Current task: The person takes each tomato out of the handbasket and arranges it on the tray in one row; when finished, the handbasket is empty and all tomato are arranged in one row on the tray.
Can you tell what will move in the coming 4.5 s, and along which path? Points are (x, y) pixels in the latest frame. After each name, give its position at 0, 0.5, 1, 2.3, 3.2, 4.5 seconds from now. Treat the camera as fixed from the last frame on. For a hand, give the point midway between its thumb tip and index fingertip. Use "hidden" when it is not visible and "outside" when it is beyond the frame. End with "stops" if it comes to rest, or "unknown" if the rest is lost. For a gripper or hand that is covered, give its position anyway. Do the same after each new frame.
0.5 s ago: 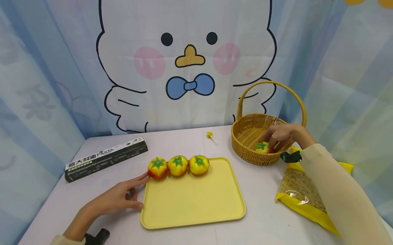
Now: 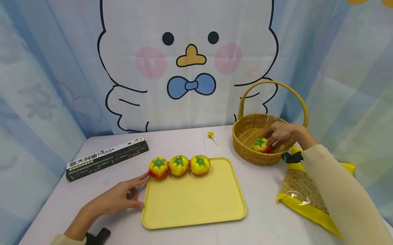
yellow-red tomato: (262, 146) (253, 139) (244, 132) (222, 156) (221, 162) (221, 162)
right hand: (262, 141) (256, 135) (250, 130) (227, 152) (226, 157) (226, 158)

